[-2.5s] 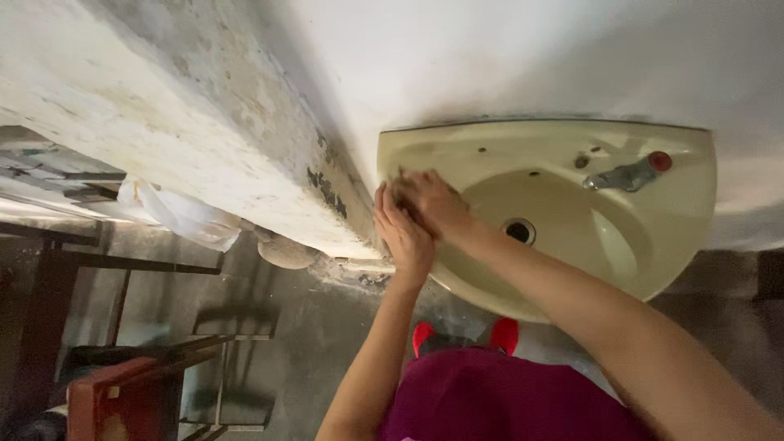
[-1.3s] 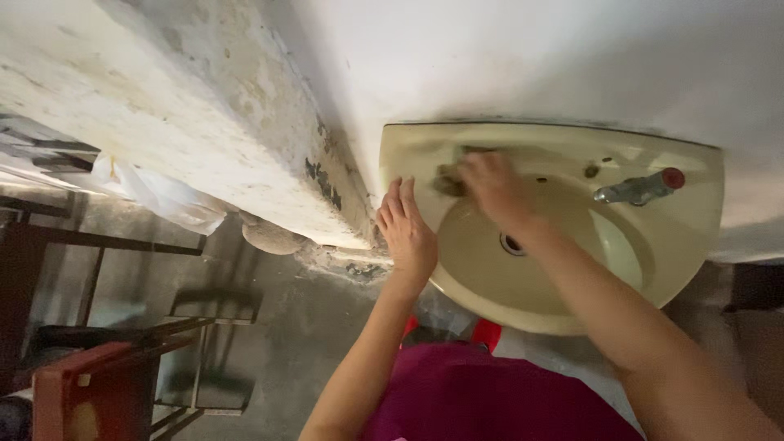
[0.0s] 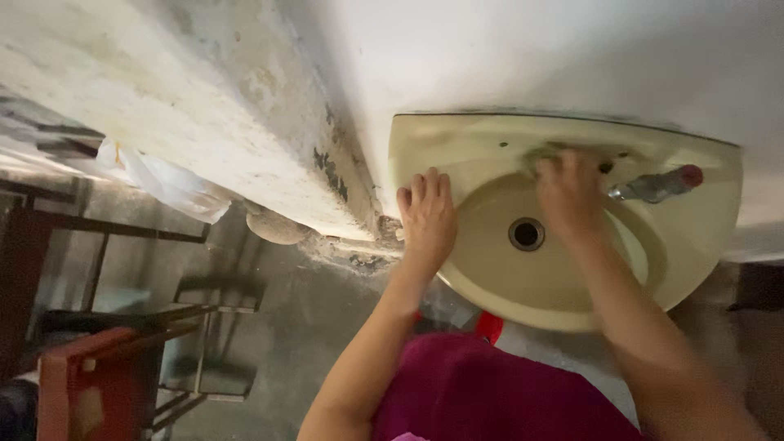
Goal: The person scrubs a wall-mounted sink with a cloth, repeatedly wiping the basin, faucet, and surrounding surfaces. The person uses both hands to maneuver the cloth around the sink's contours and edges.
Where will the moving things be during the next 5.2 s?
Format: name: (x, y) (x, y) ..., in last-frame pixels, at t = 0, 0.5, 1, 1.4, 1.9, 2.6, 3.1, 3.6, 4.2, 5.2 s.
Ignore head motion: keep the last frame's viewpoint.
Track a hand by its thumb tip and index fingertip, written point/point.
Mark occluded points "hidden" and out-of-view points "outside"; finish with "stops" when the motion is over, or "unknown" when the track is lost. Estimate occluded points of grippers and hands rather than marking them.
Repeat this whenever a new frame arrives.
olive-green cleaning cloth: (545, 160) (459, 160) (503, 125) (415, 115) (552, 156) (563, 161) (430, 175) (430, 183) (425, 184) (517, 152)
left hand: (437, 206)/(440, 177) (436, 207)/(436, 180) (438, 208)/(438, 180) (435, 203)/(430, 175) (436, 202)/(438, 183) (435, 208)/(440, 182) (430, 199)/(422, 166) (425, 192)/(417, 169) (428, 188)/(405, 167) (452, 188)/(442, 172)
right hand: (541, 178)/(539, 165) (466, 174)/(460, 164) (503, 140)/(501, 128) (416, 135)/(405, 124) (542, 170)/(551, 155) (552, 176)/(564, 156) (426, 202)/(418, 183) (420, 206)/(413, 187) (407, 210)/(404, 188) (519, 172)/(514, 155)

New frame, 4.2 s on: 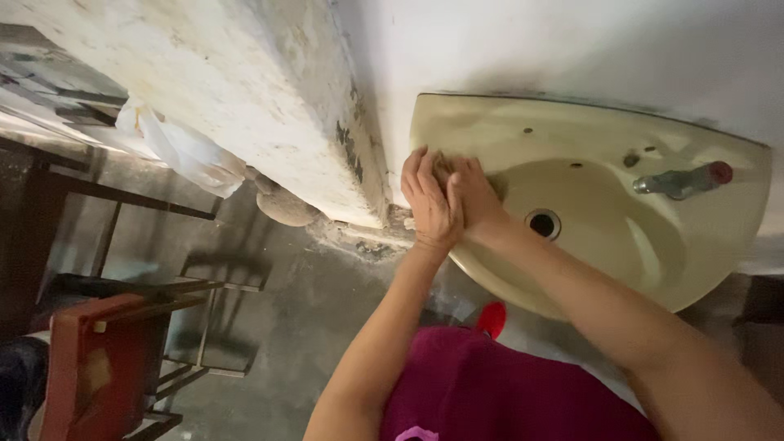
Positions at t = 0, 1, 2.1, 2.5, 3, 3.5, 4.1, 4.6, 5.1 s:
olive-green cleaning cloth: (448, 172) (544, 144) (494, 250) (484, 234) (482, 230) (489, 199) hidden hidden hidden
left hand: (454, 174)/(432, 151) (479, 176)/(469, 159) (485, 178)/(471, 162) (489, 179)/(475, 162) (480, 178)/(468, 161) (472, 184)/(464, 169) (480, 202)/(469, 187) (470, 201)/(459, 187) (473, 200)/(460, 186)
right hand: (428, 197)/(427, 174) (545, 165)/(541, 147) (488, 214)/(485, 212) (483, 219)/(486, 211) (478, 213)/(483, 204) (489, 207)/(489, 194) (467, 218)/(463, 199) (468, 231)/(457, 212) (465, 230)/(458, 198)

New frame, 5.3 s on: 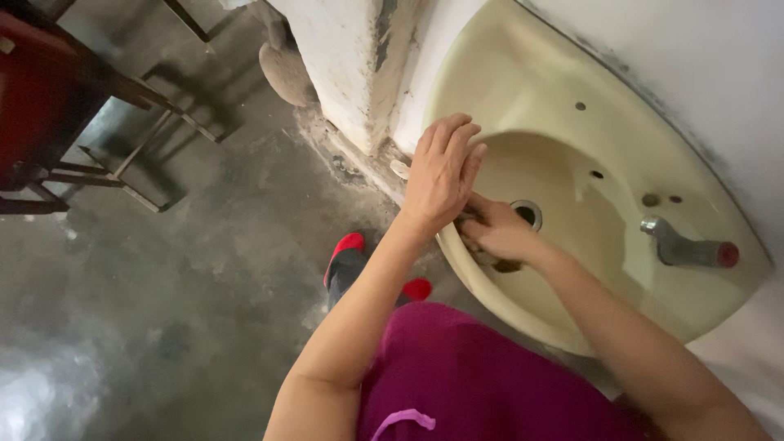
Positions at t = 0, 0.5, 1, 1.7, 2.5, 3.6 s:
olive-green cleaning cloth: (485, 245) (481, 247) (495, 115) (525, 100) (473, 38) (457, 174)
left hand: (480, 150)/(475, 126) (478, 149)/(473, 128) (477, 150)/(472, 128) (477, 152)/(475, 129) (476, 159)/(473, 130) (463, 125)/(467, 88)
right hand: (464, 215)/(460, 187) (475, 234)/(467, 217) (506, 137)/(504, 115) (517, 125)/(525, 102) (473, 63)/(472, 46) (442, 186)/(442, 153)

